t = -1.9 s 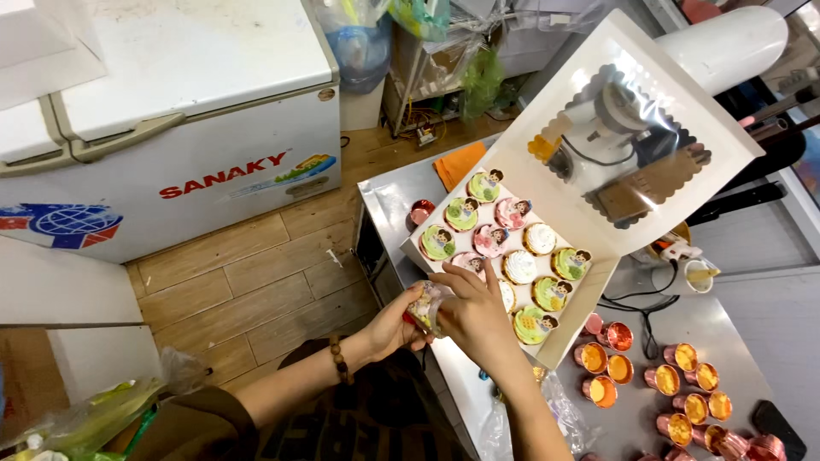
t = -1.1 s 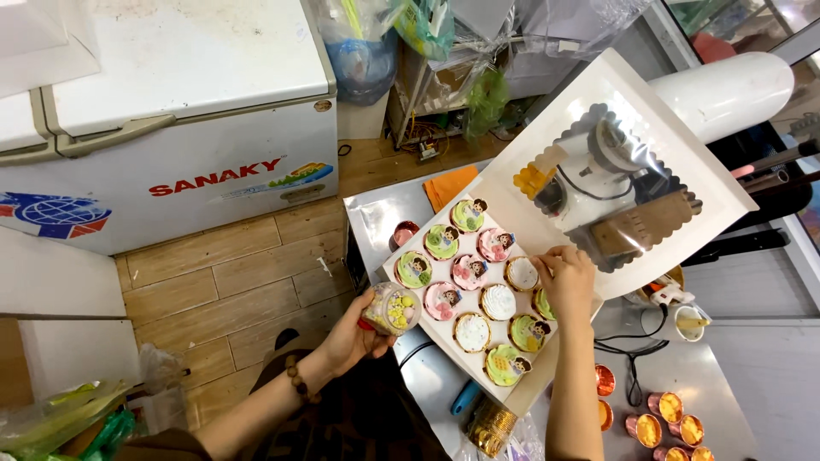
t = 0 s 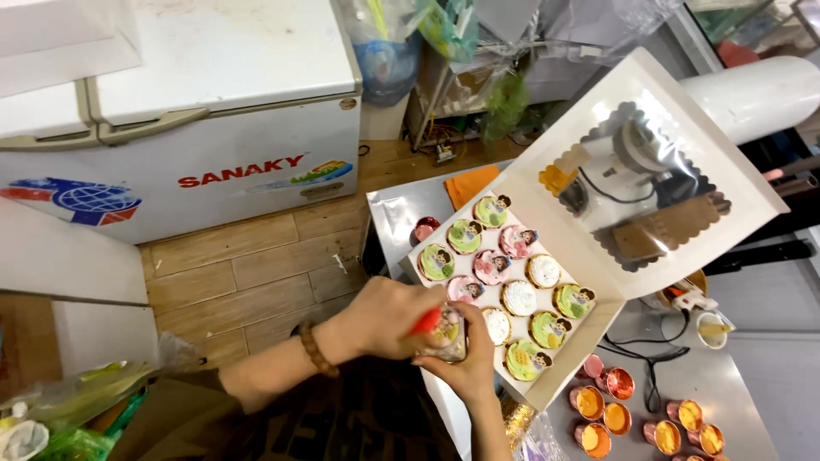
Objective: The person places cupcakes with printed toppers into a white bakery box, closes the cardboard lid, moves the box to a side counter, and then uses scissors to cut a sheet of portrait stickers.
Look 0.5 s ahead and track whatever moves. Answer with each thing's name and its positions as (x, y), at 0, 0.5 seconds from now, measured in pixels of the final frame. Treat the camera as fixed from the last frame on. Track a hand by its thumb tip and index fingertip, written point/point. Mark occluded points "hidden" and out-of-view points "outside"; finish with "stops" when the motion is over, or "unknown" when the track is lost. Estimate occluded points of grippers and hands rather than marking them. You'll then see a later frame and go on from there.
clear sprinkle jar: (445, 334) (433, 393)
red jar lid: (427, 320) (438, 362)
left hand: (444, 330)/(435, 299) (456, 368)/(439, 333)
right hand: (415, 357)/(452, 305) (441, 387)/(434, 343)

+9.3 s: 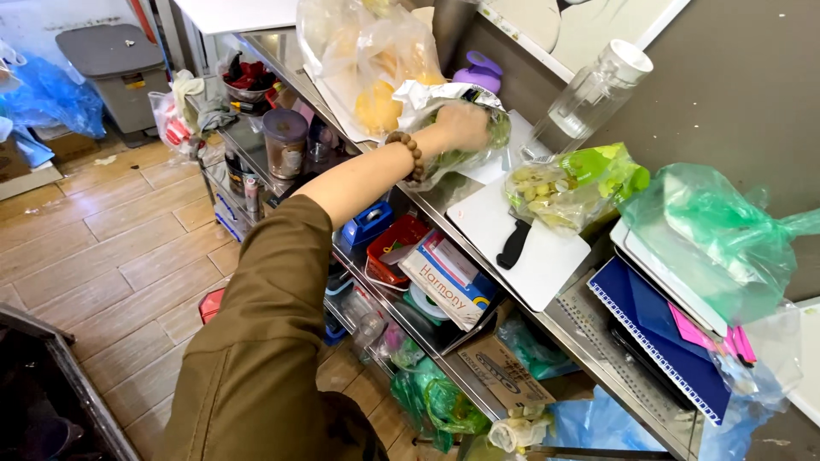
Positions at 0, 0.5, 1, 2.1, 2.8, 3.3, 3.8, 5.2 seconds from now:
plastic bag of limes with white paper: (459, 134) (438, 136) (438, 136) (485, 173) (509, 197) (497, 182) (487, 174) hidden
handful of small limes: hidden (441, 147) (361, 418) (304, 380) (297, 368) (291, 358) (290, 361) outside
left hand: (487, 132)/(474, 127) (431, 152)/(438, 150) (377, 404)/(401, 409) (326, 390)/(341, 397) unknown

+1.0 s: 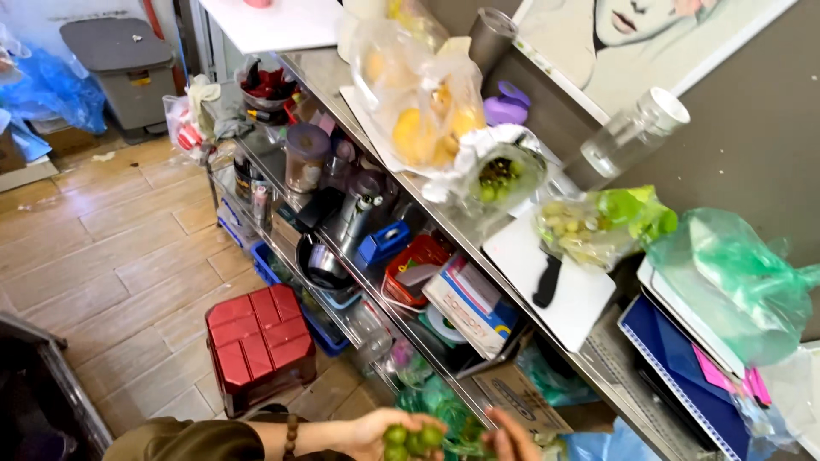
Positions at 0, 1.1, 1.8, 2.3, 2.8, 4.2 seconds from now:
plastic bag of limes with white paper: (500, 175) (531, 192) (550, 214) (538, 199) (532, 193) hidden
handful of small limes: (413, 441) (343, 396) (340, 385) (337, 377) (335, 380) outside
left hand: (418, 421)/(441, 426) (360, 404)/(375, 410) unknown
right hand: (500, 427)/(497, 408) (555, 205)/(574, 179) (567, 187)/(579, 192) (563, 190)/(581, 197) (565, 198)/(572, 177) outside

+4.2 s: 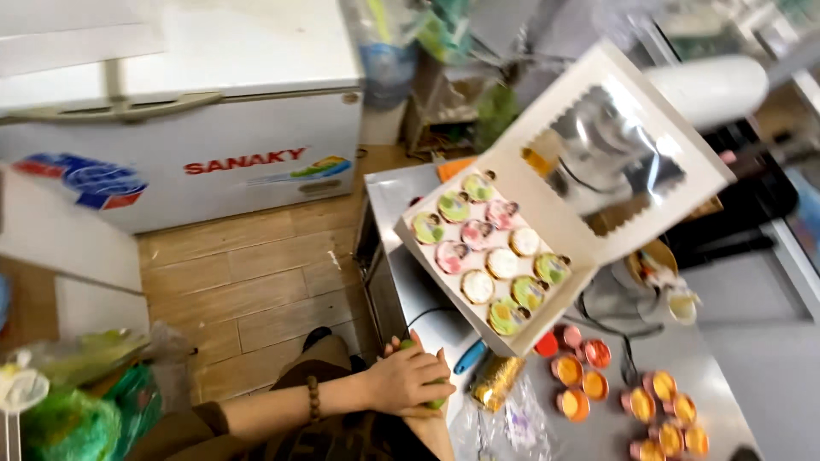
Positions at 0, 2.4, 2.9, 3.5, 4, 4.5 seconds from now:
handful of small limes: (429, 387) (592, 201) stops
left hand: (439, 417)/(450, 388) (511, 170)/(510, 180) (489, 174)/(494, 183) (470, 144)/(477, 161) (474, 155)/(463, 161) (482, 152)/(500, 121)

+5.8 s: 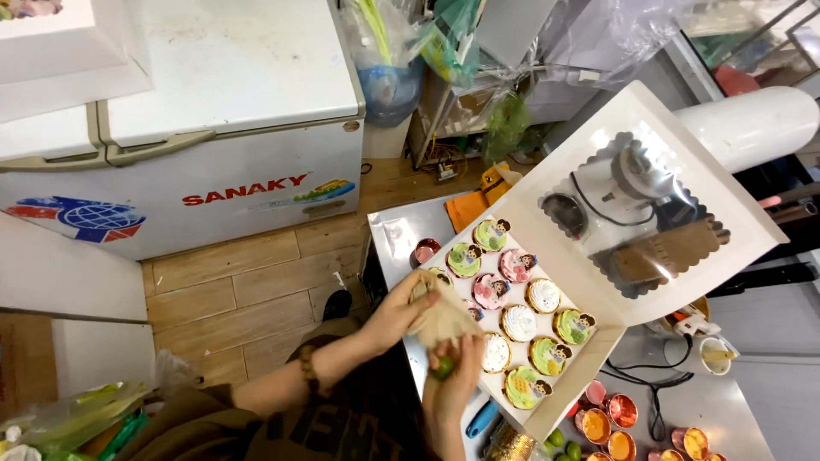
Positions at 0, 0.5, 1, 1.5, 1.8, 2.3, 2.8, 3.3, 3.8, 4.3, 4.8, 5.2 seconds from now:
small green lime: (442, 368) (434, 339) (434, 365) (433, 387) (418, 378) (439, 375) (461, 372) (429, 343) (457, 357) (474, 359) (438, 352) (422, 340)
second small green lime: hidden hidden hidden hidden hidden hidden hidden hidden (472, 382) (463, 377) (455, 371) hidden
beige paper napkin: (442, 320) (437, 343) (445, 330) (439, 336) (439, 343) (445, 375) (437, 353) (417, 360) (442, 343) (438, 341) (427, 326) (406, 335)
left hand: (430, 295)/(436, 288) (432, 328)/(446, 335) (428, 342)/(439, 331) (422, 355)/(432, 352) (422, 356)/(427, 352) (430, 397)/(447, 383) (432, 356)/(442, 344) (437, 317)/(441, 341) (450, 360)/(461, 346) (447, 348)/(466, 337) (427, 342)/(439, 312) (420, 349)/(427, 336)
right hand: (475, 338)/(469, 331) (424, 368)/(433, 359) (446, 354)/(451, 337) (441, 356)/(433, 341) (453, 347)/(433, 330) (480, 352)/(457, 318) (488, 363)/(470, 327) (476, 360)/(470, 346) (448, 363)/(468, 350) (485, 371)/(471, 350) (438, 361)/(446, 342) (437, 348)/(431, 348)

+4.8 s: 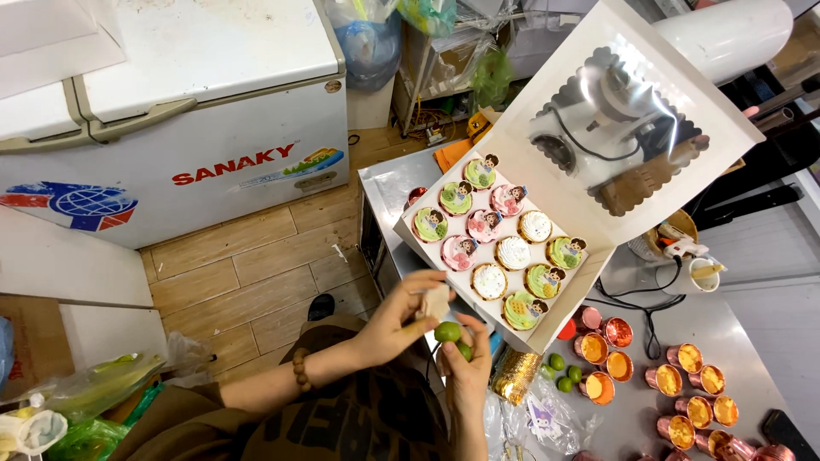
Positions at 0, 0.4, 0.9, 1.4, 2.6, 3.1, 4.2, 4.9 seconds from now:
small green lime: (447, 333) (431, 322) (422, 303) (428, 287) (404, 279) hidden (425, 275) (423, 277)
beige paper napkin: (434, 303) (416, 317) (414, 297) (418, 284) hidden hidden hidden (413, 293)
blue-handled knife: (495, 344) (495, 344) (490, 330) (447, 325) (418, 307) (419, 310) (418, 295) (424, 310)
left hand: (434, 319)/(446, 289) (429, 331)/(437, 319) (424, 311)/(424, 295) (433, 291)/(427, 280) (421, 281)/(413, 281) (376, 266)/(349, 247) (432, 283)/(424, 270) (429, 281)/(420, 270)
right hand: (447, 341)/(455, 323) (447, 330)/(442, 331) (481, 325)/(515, 322) (443, 350)/(456, 339) (425, 342)/(429, 313) (426, 340)/(437, 320) (422, 327)/(436, 302) (428, 360)/(437, 331)

